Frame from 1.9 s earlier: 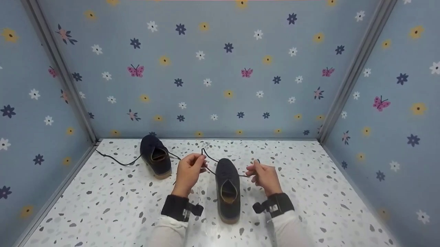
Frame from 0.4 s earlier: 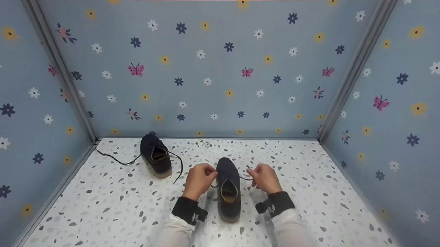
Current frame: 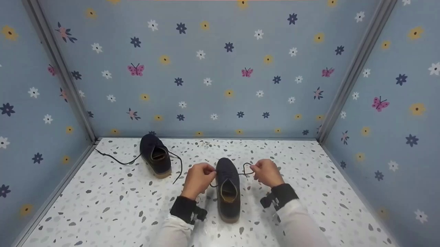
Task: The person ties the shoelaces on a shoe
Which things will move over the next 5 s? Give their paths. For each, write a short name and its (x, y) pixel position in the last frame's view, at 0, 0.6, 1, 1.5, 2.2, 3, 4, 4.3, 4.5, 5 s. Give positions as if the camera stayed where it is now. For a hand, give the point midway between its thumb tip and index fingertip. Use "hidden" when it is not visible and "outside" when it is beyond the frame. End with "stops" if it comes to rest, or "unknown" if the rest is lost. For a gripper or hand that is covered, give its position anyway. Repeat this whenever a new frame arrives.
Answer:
dark shoelace: (229, 175) (230, 171) (230, 170) (225, 169) (223, 173) (224, 174) (220, 175) (220, 175) (220, 175) (217, 177)
left hand: (211, 169) (212, 168) (212, 167) (213, 165) (210, 166) (208, 166) (210, 167) (211, 167) (211, 167) (204, 161)
right hand: (248, 167) (243, 153) (238, 149) (227, 149) (226, 157) (230, 165) (219, 184) (221, 182) (223, 179) (225, 177)

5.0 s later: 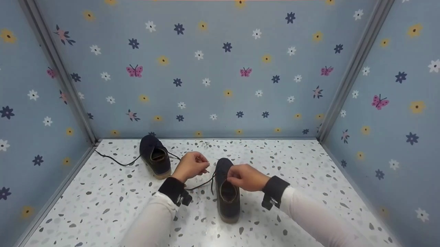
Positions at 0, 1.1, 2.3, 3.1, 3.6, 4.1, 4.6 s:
dark shoelace: (216, 177) (216, 177) (216, 178) (218, 178) (220, 179) (222, 178) (225, 177)
left hand: (204, 161) (214, 163) (206, 165) (210, 165) (215, 168) (218, 168) (220, 173)
right hand: (224, 177) (227, 177) (228, 164) stops

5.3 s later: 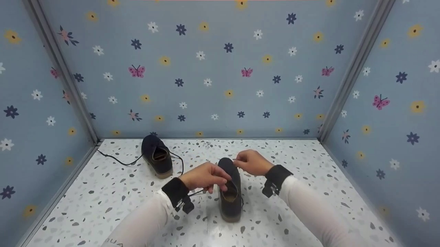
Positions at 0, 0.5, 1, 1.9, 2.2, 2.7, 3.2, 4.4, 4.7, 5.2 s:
left hand: (222, 178) (218, 166) (225, 170) (221, 169) (221, 169) (220, 168) (219, 169) (218, 170) (218, 170) (214, 173)
right hand: (231, 161) (231, 161) (231, 159) (235, 154) (237, 158) (233, 174) (226, 188) (228, 172) (224, 171) (223, 170)

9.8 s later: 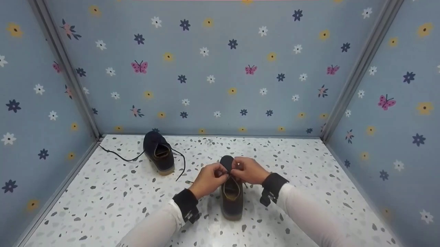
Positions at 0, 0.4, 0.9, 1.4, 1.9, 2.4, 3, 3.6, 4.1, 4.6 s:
left hand: (222, 172) (223, 177) (220, 180) (210, 160) (218, 164) (222, 168) stops
right hand: (228, 168) (229, 168) (229, 168) (229, 168) (229, 169) (229, 170) (229, 170) (230, 169) (238, 167) (232, 172)

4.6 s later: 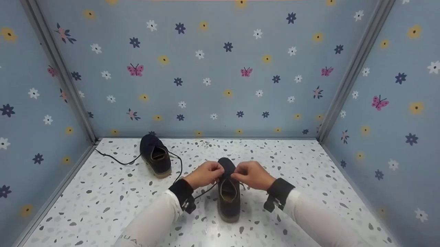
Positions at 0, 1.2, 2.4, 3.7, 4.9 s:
left hand: (219, 170) (210, 166) (215, 165) (212, 165) (210, 167)
right hand: (229, 174) (242, 168) (241, 168) (246, 163) (254, 168)

